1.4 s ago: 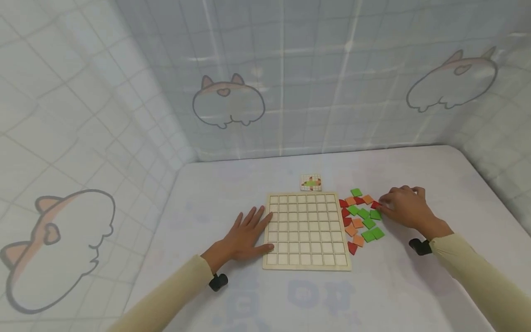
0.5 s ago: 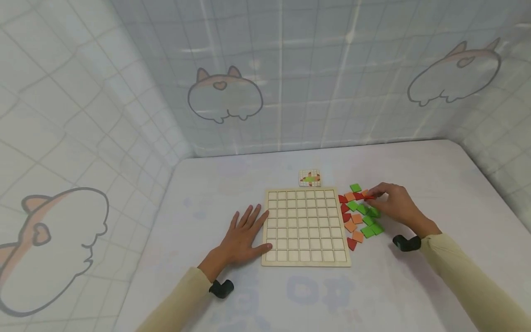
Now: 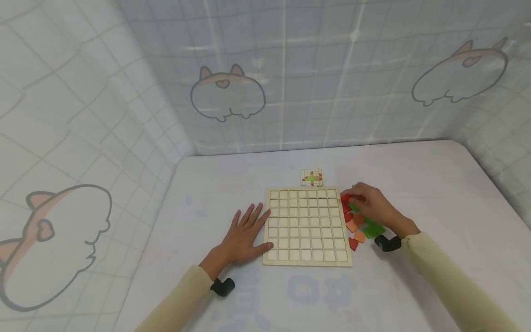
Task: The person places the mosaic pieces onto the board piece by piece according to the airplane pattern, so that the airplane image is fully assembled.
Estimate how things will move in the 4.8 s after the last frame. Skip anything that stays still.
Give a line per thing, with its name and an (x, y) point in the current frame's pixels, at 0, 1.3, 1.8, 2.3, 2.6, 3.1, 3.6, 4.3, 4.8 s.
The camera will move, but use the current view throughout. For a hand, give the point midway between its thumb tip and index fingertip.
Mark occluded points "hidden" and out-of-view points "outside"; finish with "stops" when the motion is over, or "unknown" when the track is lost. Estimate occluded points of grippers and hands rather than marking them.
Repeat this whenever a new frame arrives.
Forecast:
red quarter-circle tile: (349, 196) (334, 208) stops
orange square tile: (352, 226) (352, 226) (352, 226) (352, 226) (352, 226) (352, 226) (352, 231) (338, 224) (335, 221)
right hand: (340, 200) (325, 213) (328, 213) (336, 215) (342, 223) (347, 235) (346, 236) (333, 229) (332, 226)

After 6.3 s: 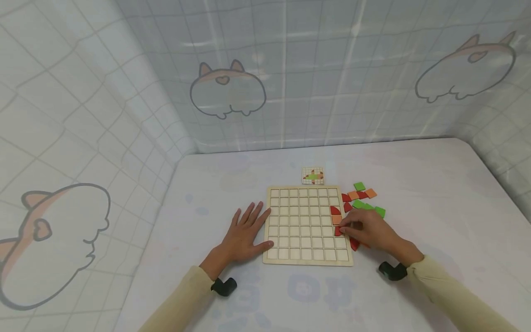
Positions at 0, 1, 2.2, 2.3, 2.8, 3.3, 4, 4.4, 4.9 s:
orange square tile: (353, 196) (353, 196) (355, 197) (355, 197) (333, 212) (327, 220) stops
right hand: (335, 232) (337, 230) (349, 202) (349, 203) (328, 214) (318, 224) (323, 224) (336, 231) (353, 247)

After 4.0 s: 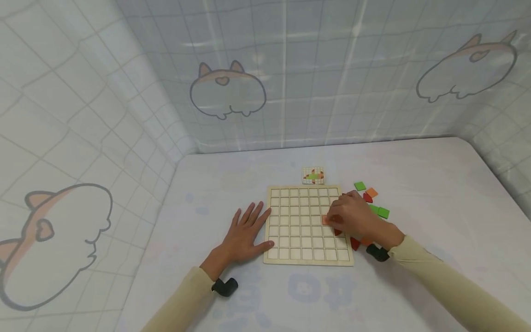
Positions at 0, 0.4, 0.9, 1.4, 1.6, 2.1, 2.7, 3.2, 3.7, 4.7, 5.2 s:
orange square tile: (366, 242) (366, 242) (368, 244) (369, 246) (368, 243) (349, 236) (328, 230) stops
right hand: (323, 224) (336, 231) (353, 247) (365, 251) (365, 250) (347, 241) (325, 237) (326, 237) (323, 237) (354, 236) (358, 217)

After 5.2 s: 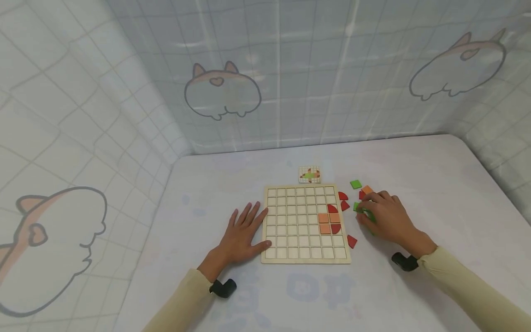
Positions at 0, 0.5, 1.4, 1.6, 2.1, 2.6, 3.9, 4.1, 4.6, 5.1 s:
green square tile: (358, 207) (358, 209) (315, 211) (312, 218) stops
green square tile: (369, 208) (369, 208) (369, 208) (369, 208) (369, 208) (369, 208) (369, 208) (365, 208) (337, 218) (315, 229)
right hand: (354, 216) (351, 215) (310, 216) (307, 222) (310, 225) (311, 224) (363, 213) (359, 213) (331, 222) (310, 234)

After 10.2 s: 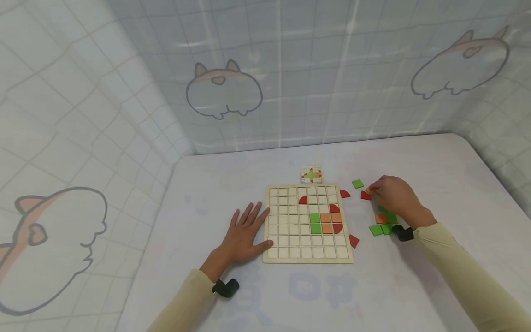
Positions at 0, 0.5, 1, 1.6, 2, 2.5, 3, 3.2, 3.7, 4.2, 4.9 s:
orange square tile: (370, 190) (364, 186) (312, 202) (304, 209) stops
right hand: (367, 194) (357, 194) (306, 205) (299, 213) (295, 215) (297, 213) (294, 212) (295, 211) (319, 208) (368, 204) (370, 206)

